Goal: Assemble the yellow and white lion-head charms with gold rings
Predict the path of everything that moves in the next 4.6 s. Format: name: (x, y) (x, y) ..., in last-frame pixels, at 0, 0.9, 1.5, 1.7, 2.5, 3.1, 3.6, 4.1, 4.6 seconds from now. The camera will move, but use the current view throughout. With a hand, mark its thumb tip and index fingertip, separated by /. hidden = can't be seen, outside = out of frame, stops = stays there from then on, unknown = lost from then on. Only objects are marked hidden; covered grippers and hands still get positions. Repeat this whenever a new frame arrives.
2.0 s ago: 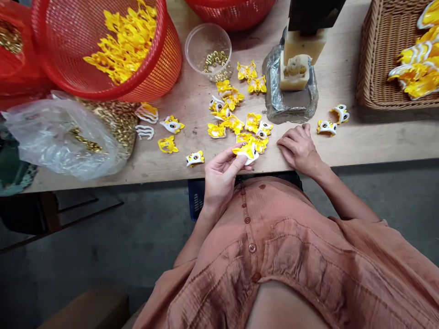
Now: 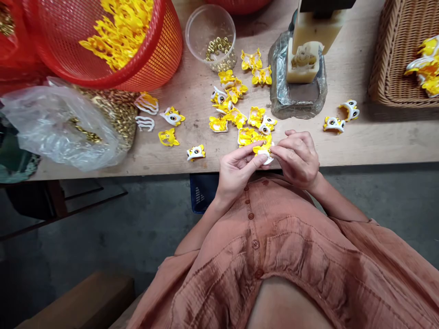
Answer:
left hand: (267, 157)/(264, 142) (272, 163)/(267, 145) (272, 165)/(266, 146) (269, 162)/(264, 144) (270, 165)/(267, 150) (273, 168)/(267, 150) (271, 166)/(265, 149) (270, 164)/(265, 148) (267, 162)/(264, 148)
right hand: (276, 160)/(265, 154) (272, 158)/(268, 146) (268, 159)/(268, 147) (265, 157)/(266, 144) (275, 169)/(267, 167) (270, 168)/(268, 153) (270, 162)/(265, 150) (267, 159)/(262, 148) (270, 162)/(267, 157)

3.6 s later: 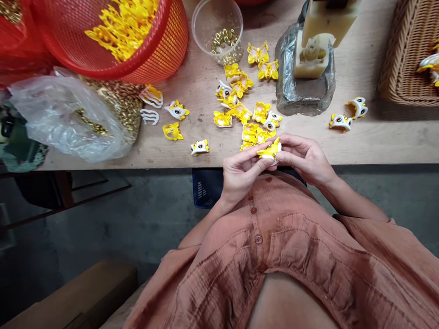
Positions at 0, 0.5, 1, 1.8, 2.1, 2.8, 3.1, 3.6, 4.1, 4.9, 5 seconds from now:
right hand: (275, 158)/(270, 146) (272, 154)/(266, 143) (274, 158)/(271, 153) (279, 157)/(279, 150) (274, 159)/(274, 143) (273, 158)/(273, 140) (275, 161)/(272, 142) (279, 163)/(269, 163) (275, 159)/(279, 146) (271, 157)/(270, 142) (271, 155)/(274, 135)

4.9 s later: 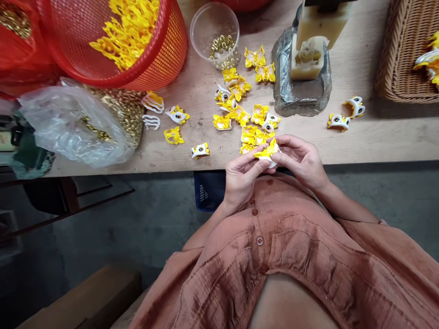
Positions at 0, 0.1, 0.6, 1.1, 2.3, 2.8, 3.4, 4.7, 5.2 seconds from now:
yellow and white lion-head charm: (268, 153) (267, 151) (267, 155) (270, 157) (270, 154) (268, 153) (266, 154) (350, 134) (356, 128)
left hand: (272, 162)/(267, 148) (271, 161)/(266, 146) (271, 162)/(266, 147) (276, 164)/(272, 150) (276, 166)/(271, 148) (275, 166)/(269, 146) (273, 167)/(267, 147) (267, 161)/(259, 133) (223, 152)/(214, 134)
right hand: (269, 158)/(269, 143) (269, 156)/(272, 136) (275, 160)/(269, 156) (280, 165)/(271, 163) (274, 159)/(269, 147) (269, 156)/(264, 144) (270, 159)/(267, 146) (347, 136)/(354, 124) (364, 136)/(367, 126)

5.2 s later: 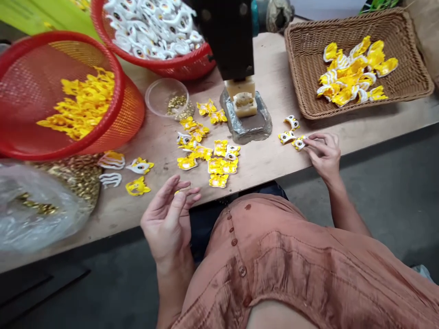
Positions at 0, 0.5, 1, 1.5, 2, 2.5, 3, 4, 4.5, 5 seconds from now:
yellow and white lion-head charm: (230, 166) (230, 166) (241, 167) (242, 174) (187, 191) (175, 199) (204, 186) (225, 180) (225, 181) (228, 184)
left hand: (188, 190)/(178, 177) (184, 197)/(176, 184) (215, 194)/(213, 180) (228, 194)/(229, 173) (179, 205)/(182, 197) (158, 214)/(164, 198) (195, 194)/(199, 181) (228, 188)/(221, 172) (230, 189)/(222, 172) (233, 191)/(227, 176)
right hand: (307, 146)/(305, 139) (240, 178)/(226, 172) (242, 176)/(238, 171) (240, 178)/(232, 175) (170, 112)/(168, 118) (175, 109)/(174, 111) (199, 180)/(195, 180) (228, 182)/(226, 181) (234, 184)/(222, 184) (235, 190)/(225, 189)

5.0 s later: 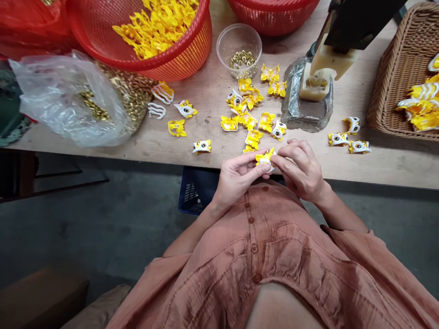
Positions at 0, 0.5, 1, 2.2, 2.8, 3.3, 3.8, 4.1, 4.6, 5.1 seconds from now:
yellow and white lion-head charm: (265, 160) (266, 160) (268, 161) (294, 162) (339, 143) hidden hidden hidden (341, 146) (341, 146)
yellow and white lion-head charm: (250, 150) (250, 150) (250, 150) (250, 150) (252, 155) (228, 144) (217, 146) (222, 142) (256, 146) (267, 151)
small gold ring: hidden hidden hidden hidden hidden hidden hidden (234, 45) (272, 141) (270, 158)
left hand: (275, 169)/(271, 151) (273, 171)/(270, 152) (270, 172)/(271, 155) (293, 167)/(292, 155) (251, 161)/(253, 149) (217, 143)/(225, 145) (205, 152)/(204, 140) (213, 148)/(210, 139) (257, 156)/(254, 142) (268, 162)/(262, 150)
right hand: (277, 169)/(267, 163) (272, 162)/(274, 153) (267, 165)/(268, 150) (294, 172)/(297, 153) (321, 149)/(340, 129) (240, 53)/(238, 62) (240, 60)/(235, 61) (235, 47)/(237, 46) (273, 146)/(274, 141) (275, 160)/(267, 162)

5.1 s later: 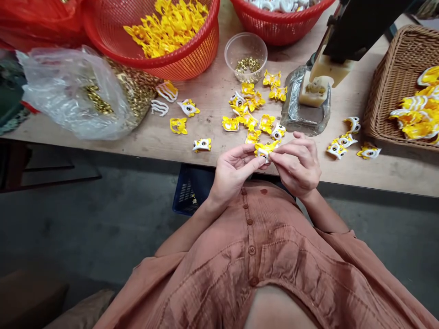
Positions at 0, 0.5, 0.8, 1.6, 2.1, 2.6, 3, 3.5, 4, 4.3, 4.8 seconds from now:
yellow and white lion-head charm: (266, 151) (267, 154) (267, 155) (272, 158) (270, 160) (272, 163) (268, 162) (270, 164) stops
left hand: (267, 160)/(262, 149) (272, 162)/(271, 147) (272, 163)/(271, 148) (271, 167)/(276, 152) (271, 167)/(272, 152) (272, 169)/(272, 155) (268, 169)/(267, 156) (272, 175)/(271, 159) (265, 170)/(265, 160) (266, 172)/(264, 157) (268, 175)/(266, 161)
right hand: (274, 159)/(266, 160) (274, 161)/(267, 161) (273, 161)/(270, 159) (271, 162)/(274, 145) (275, 163)/(273, 148) (274, 165)/(275, 145) (270, 167)/(271, 154) (271, 171)/(272, 155) (274, 168)/(276, 152) (271, 173)/(266, 170) (276, 173)/(271, 175)

